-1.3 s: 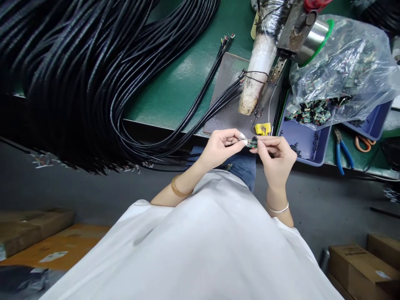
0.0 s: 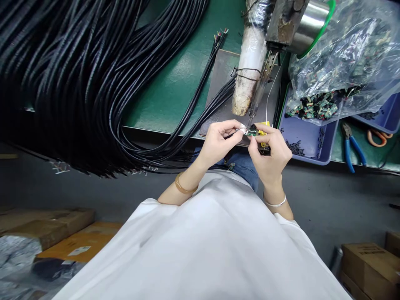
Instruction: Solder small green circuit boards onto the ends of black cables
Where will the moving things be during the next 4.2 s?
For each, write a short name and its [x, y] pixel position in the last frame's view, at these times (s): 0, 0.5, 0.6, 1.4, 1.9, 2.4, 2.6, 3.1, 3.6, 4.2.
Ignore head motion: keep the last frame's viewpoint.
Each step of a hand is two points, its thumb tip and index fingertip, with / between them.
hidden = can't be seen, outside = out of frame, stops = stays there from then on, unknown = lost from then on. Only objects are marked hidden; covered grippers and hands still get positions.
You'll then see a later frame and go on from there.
black cable: [230, 133] [231, 142] [233, 149] [232, 150] [232, 151] [232, 151] [234, 152] [232, 151] [233, 154] [229, 142]
small green circuit board: [252, 133] [253, 142] [255, 146] [253, 144] [255, 140] [255, 140] [257, 141] [255, 140] [258, 146] [253, 139]
thin silver solder wire: [268, 100] [266, 105] [295, 129] [288, 118] [274, 114] [274, 114] [271, 114] [271, 114] [272, 113] [274, 119]
left hand: [245, 132]/[246, 135] [248, 144]/[246, 146] [245, 154]/[246, 151] [244, 150]/[242, 154] [246, 151]/[246, 149] [246, 151]/[247, 149] [247, 153]/[248, 152] [245, 152]/[246, 150] [248, 157]/[248, 156] [245, 144]/[245, 143]
right hand: [254, 139]/[253, 144] [276, 144]/[276, 144] [320, 155]/[314, 153] [287, 142]/[291, 140] [255, 148]/[251, 152] [253, 149]/[252, 154] [253, 147]/[253, 157] [256, 147]/[255, 154] [260, 147]/[261, 145] [288, 156]/[296, 143]

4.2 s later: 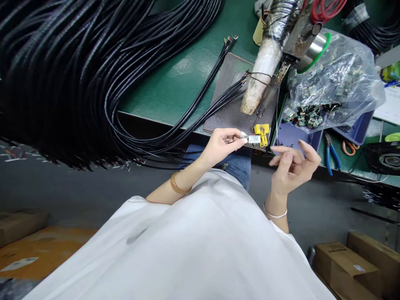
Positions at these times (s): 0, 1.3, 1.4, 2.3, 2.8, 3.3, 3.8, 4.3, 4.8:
black cable: [233, 139] [234, 136] [234, 137] [197, 165] [197, 165] hidden hidden hidden hidden
small green circuit board: [254, 139] [252, 133] [252, 134] [224, 169] [224, 169] hidden hidden hidden hidden
black cable: hidden hidden hidden [192, 116] [141, 90] [249, 174] [231, 146] [231, 148] [241, 151]
small green circuit board: hidden hidden hidden hidden hidden [287, 146] [251, 149] [249, 158] [272, 140]
thin silver solder wire: [277, 121] [267, 108] [267, 107] [262, 110] [265, 112] [269, 114] [274, 117] [271, 116] [281, 119]
small bunch of black cables: [215, 107] [215, 107] [215, 107] [199, 101] [207, 143] stops
left hand: [249, 142]/[247, 141] [249, 135]/[247, 135] [248, 137]/[246, 137] [195, 119]/[196, 113] [155, 105]/[152, 105] [263, 186]/[261, 183] [250, 149]/[244, 149] [250, 152]/[241, 154] [252, 151]/[252, 154]
right hand: [287, 154]/[296, 143] [256, 140]/[255, 144] [258, 140]/[258, 142] [302, 124]/[302, 122] [311, 126]/[308, 127] [294, 144]/[300, 149] [256, 150]/[261, 155] [253, 158]/[259, 160] [276, 147]/[277, 150]

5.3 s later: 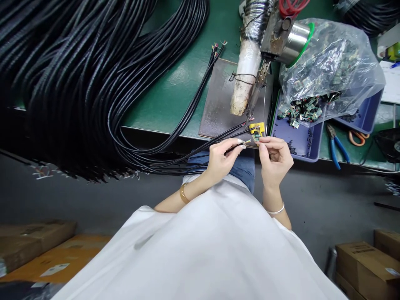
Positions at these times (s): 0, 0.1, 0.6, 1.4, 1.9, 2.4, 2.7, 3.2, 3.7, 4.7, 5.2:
black cable: [231, 149] [231, 150] [230, 148] [229, 137] [229, 134] [228, 134] [229, 133] [229, 132] [233, 144] [230, 152] [229, 150]
small green circuit board: [257, 136] [257, 136] [251, 140] [246, 131] [248, 127] [247, 128] [247, 128] [247, 125] [251, 137] [249, 149] [249, 148]
left hand: [244, 146]/[243, 146] [245, 146]/[244, 150] [247, 144]/[244, 145] [246, 133]/[242, 139] [246, 130]/[244, 135] [245, 131]/[242, 137] [246, 130]/[241, 137] [243, 131]/[242, 136] [246, 142]/[245, 146] [247, 152]/[246, 154] [245, 149]/[241, 154]
right hand: [261, 145]/[262, 147] [260, 144]/[262, 147] [254, 147]/[254, 148] [250, 141]/[249, 141] [250, 137]/[248, 137] [250, 139]/[249, 142] [250, 137]/[248, 138] [248, 137]/[246, 138] [259, 134]/[261, 135] [251, 150]/[248, 151] [255, 144]/[251, 141]

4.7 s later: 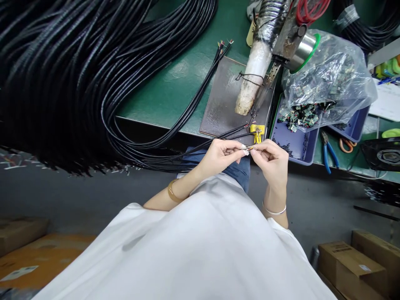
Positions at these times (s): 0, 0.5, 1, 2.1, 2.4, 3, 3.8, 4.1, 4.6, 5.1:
black cable: [231, 151] [230, 150] [230, 147] [232, 152] [230, 152] [230, 155] [230, 142] [231, 138] [232, 133] [232, 133]
small green circuit board: [250, 149] [251, 148] [246, 145] [247, 152] [249, 145] [249, 155] [249, 141] [249, 135] [250, 129] [251, 127]
thin silver solder wire: [269, 118] [270, 117] [270, 119] [271, 121] [270, 121] [270, 121] [274, 118] [262, 109] [267, 106] [267, 104]
left hand: [248, 152]/[247, 155] [248, 149]/[242, 153] [247, 145]/[240, 149] [249, 156]/[243, 158] [247, 153]/[244, 153] [246, 157]/[242, 158] [243, 145]/[240, 148] [244, 137]/[242, 144] [245, 131]/[243, 139] [244, 130]/[244, 136]
right hand: [252, 150]/[249, 151] [256, 145]/[252, 142] [251, 152]/[247, 140] [250, 156]/[247, 149] [249, 154]/[246, 151] [253, 147]/[249, 148] [281, 144]/[289, 131] [254, 143]/[255, 144] [254, 138]/[259, 143] [254, 138]/[259, 141]

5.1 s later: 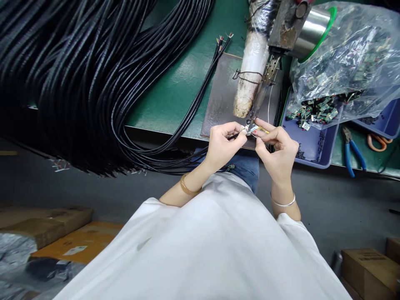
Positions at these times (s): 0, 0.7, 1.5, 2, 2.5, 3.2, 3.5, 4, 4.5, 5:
black cable: [233, 136] [233, 136] [233, 137] [232, 136] [231, 134] [236, 146] [225, 147] [229, 154] [228, 151] [229, 149]
small green circuit board: [252, 129] [252, 129] [253, 130] [252, 131] [253, 131] [254, 142] [247, 149] [249, 150] [251, 146] [250, 146]
thin silver solder wire: [269, 103] [268, 103] [268, 103] [267, 103] [265, 104] [260, 119] [258, 128] [273, 120] stops
left hand: [245, 132]/[246, 138] [246, 132]/[244, 140] [246, 134]/[244, 140] [247, 135]/[243, 144] [247, 133]/[244, 141] [249, 148]/[248, 148] [241, 143]/[239, 144] [248, 155]/[244, 154] [247, 148]/[243, 149] [245, 147]/[242, 148]
right hand: [257, 141]/[261, 144] [257, 140]/[260, 144] [257, 141]/[258, 143] [256, 141]/[257, 143] [257, 139]/[255, 141] [259, 140]/[261, 142] [252, 151]/[255, 154] [254, 153]/[248, 148] [250, 160]/[244, 148] [261, 156]/[258, 144]

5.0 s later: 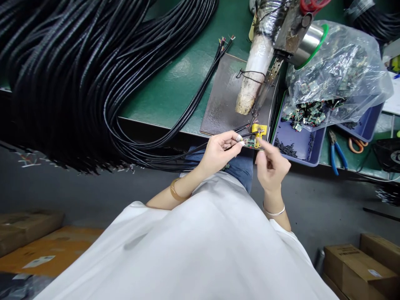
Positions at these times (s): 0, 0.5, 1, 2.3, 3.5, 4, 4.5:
black cable: [229, 145] [232, 138] [233, 131] [232, 144] [231, 137] stops
small green circuit board: [250, 142] [251, 137] [253, 129] [245, 143] [250, 137] stops
thin silver solder wire: [271, 119] [272, 113] [271, 104] [273, 113] [273, 110] stops
left hand: [245, 143]/[242, 145] [248, 138]/[244, 142] [249, 131]/[245, 136] [250, 150]/[244, 150] [247, 136]/[245, 139] [246, 135]/[242, 132] [245, 133]/[243, 134]
right hand: [259, 152]/[258, 140] [254, 143]/[254, 144] [255, 137]/[254, 138] [252, 149]/[247, 141] [253, 141]/[255, 145] [256, 138]/[257, 141] [254, 139]/[254, 141]

